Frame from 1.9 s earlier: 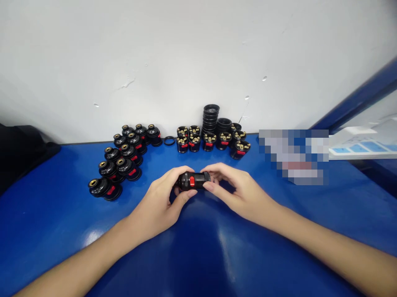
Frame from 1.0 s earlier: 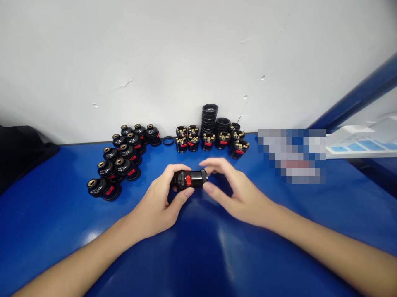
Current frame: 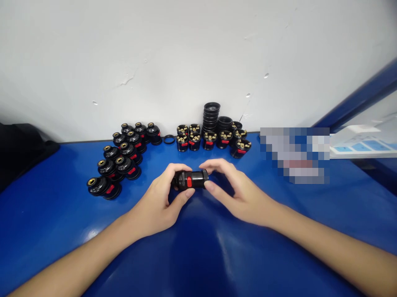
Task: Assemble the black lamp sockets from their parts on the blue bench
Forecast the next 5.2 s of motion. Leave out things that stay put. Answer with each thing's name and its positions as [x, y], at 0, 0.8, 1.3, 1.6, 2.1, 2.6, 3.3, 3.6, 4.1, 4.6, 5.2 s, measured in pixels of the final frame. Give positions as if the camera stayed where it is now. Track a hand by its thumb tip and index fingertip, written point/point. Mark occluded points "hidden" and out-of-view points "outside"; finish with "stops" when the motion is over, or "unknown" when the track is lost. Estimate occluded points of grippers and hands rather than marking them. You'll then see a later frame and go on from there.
black socket body with red switch: [195, 179] [194, 178] [194, 179] [194, 178] [194, 179] [193, 177] [194, 178] [194, 178] [192, 175] [192, 180] [191, 187]
black threaded ring: [205, 177] [205, 178] [206, 179] [206, 178] [207, 178] [205, 176] [206, 178] [207, 179] [208, 176] [206, 150] [165, 135]
black domed socket cap: [181, 179] [179, 178] [180, 179] [180, 178] [180, 178] [179, 177] [178, 178] [179, 178] [176, 176] [173, 179] [172, 183]
left hand: [191, 188]/[192, 173] [190, 187]/[191, 172] [190, 187]/[191, 173] [190, 187]/[190, 173] [191, 187]/[191, 174] [190, 185]/[191, 173] [191, 186]/[191, 173] [191, 185]/[191, 172] [189, 181]/[188, 172] [188, 182]/[186, 177] [187, 188]/[186, 181]
right hand: [206, 189]/[202, 167] [201, 192]/[199, 166] [202, 192]/[200, 167] [202, 192]/[200, 167] [204, 186]/[199, 171] [204, 186]/[199, 172] [202, 191]/[199, 168] [206, 187]/[200, 176] [209, 184]/[203, 173] [212, 160]/[208, 160] [167, 135]/[166, 140]

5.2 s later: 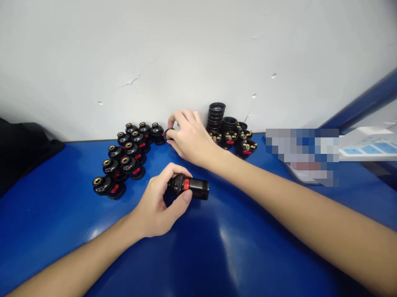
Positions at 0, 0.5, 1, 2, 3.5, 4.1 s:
black socket body with red switch: [197, 188] [196, 188] [196, 187] [199, 181] [206, 187] [211, 179]
black domed socket cap: [177, 184] [177, 184] [176, 183] [179, 183] [188, 186] [189, 183]
left hand: [193, 189]/[191, 182] [193, 188]/[191, 182] [192, 187]/[190, 181] [195, 187]/[194, 176] [200, 193]/[198, 180] [199, 192]/[199, 171]
right hand: [171, 135]/[170, 140] [178, 141]/[175, 143] [171, 134]/[170, 136] [173, 129]/[171, 126] [207, 189]/[204, 178] [215, 185]/[206, 169]

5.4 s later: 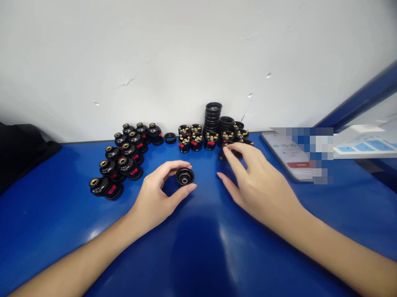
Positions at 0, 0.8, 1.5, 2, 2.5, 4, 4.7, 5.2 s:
black domed socket cap: [185, 177] [193, 183] [211, 98] [212, 104] stops
black socket body with red switch: [155, 136] [155, 136] [155, 136] [155, 136] [155, 136] [158, 148] [203, 185] [201, 187]
black threaded ring: [157, 143] [157, 143] [157, 143] [157, 143] [157, 143] [161, 155] [214, 184] [212, 188]
black domed socket cap: [153, 130] [153, 130] [153, 130] [153, 130] [153, 130] hidden [189, 184] [188, 188]
left hand: [194, 184]/[189, 168] [201, 198]/[191, 165] [191, 181]/[187, 162] [191, 181]/[187, 163] [190, 182]/[190, 164] [164, 148]/[164, 143] [200, 192]/[204, 178] [198, 193]/[203, 183]
right hand: [224, 170]/[222, 149] [213, 190]/[197, 193] [219, 102]/[213, 107] [220, 107]/[214, 111] [219, 136]/[209, 132] [209, 203]/[196, 181] [210, 194]/[205, 180] [208, 199]/[204, 182]

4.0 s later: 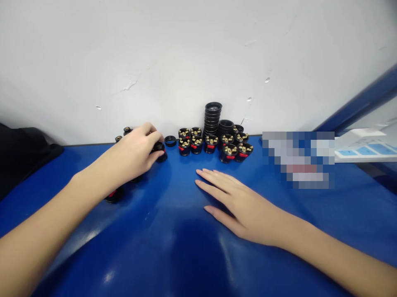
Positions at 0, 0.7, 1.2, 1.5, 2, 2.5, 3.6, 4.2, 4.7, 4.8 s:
black socket body with red switch: [158, 151] [202, 189] [200, 191] [201, 192] [200, 194] [202, 193] [200, 189] stops
black threaded ring: [161, 158] [213, 188] [211, 192] [212, 194] [211, 195] [212, 194] [211, 188] stops
left hand: [165, 152]/[164, 146] [200, 196]/[203, 182] [197, 197]/[203, 187] [197, 198]/[203, 190] [197, 198]/[202, 196] [198, 199]/[204, 190] [197, 195]/[201, 185] stops
right hand: [209, 207]/[196, 184] [209, 198]/[205, 184] [207, 203]/[203, 186] [207, 205]/[203, 187] [212, 196]/[207, 190] [215, 206]/[208, 177] [212, 201]/[209, 173] [209, 202]/[206, 174] [210, 199]/[205, 182] [209, 198]/[205, 176]

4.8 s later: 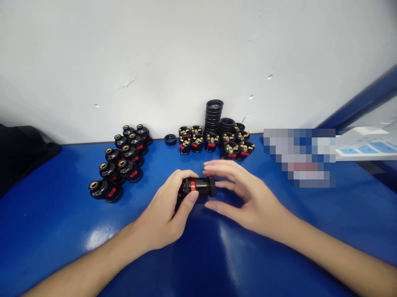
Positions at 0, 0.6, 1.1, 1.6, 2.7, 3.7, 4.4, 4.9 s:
black socket body with red switch: [200, 186] [198, 185] [201, 199] [202, 201] [202, 197] [200, 194] [203, 191] [204, 187]
black threaded ring: [212, 186] [215, 177] [177, 140] hidden hidden [172, 136] stops
black domed socket cap: [185, 186] [183, 186] [182, 194] [183, 196] [182, 194] [181, 190] [184, 188] [185, 191]
left hand: [197, 193]/[200, 182] [195, 189]/[198, 181] [196, 197]/[199, 192] [197, 201]/[200, 194] [196, 197]/[196, 188] [188, 186]/[190, 188] [193, 187]/[193, 183] [197, 192]/[190, 181]
right hand: [210, 198]/[206, 175] [214, 190]/[216, 167] [183, 147]/[180, 146] [168, 134]/[167, 139] [164, 136]/[163, 136] [204, 201]/[194, 189] [206, 205]/[203, 189] [211, 195]/[223, 205]

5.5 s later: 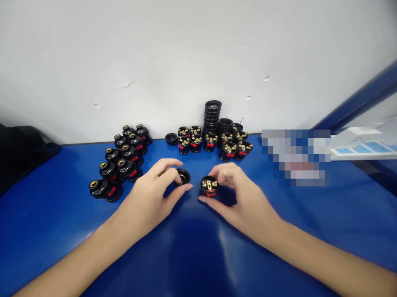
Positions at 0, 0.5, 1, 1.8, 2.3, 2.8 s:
black socket body with red switch: [209, 186] [208, 184] [209, 169] [212, 155] stops
black domed socket cap: [182, 177] [170, 170] [161, 147] [161, 137] stops
left hand: [185, 183]/[179, 187] [172, 172]/[171, 175] [157, 145]/[155, 158] [159, 140]/[156, 143] [132, 159]/[117, 166] unknown
right hand: [205, 195]/[218, 187] [213, 192]/[209, 189] [222, 186]/[208, 171] [217, 179]/[209, 157] [215, 179]/[209, 162] [214, 180]/[211, 162]

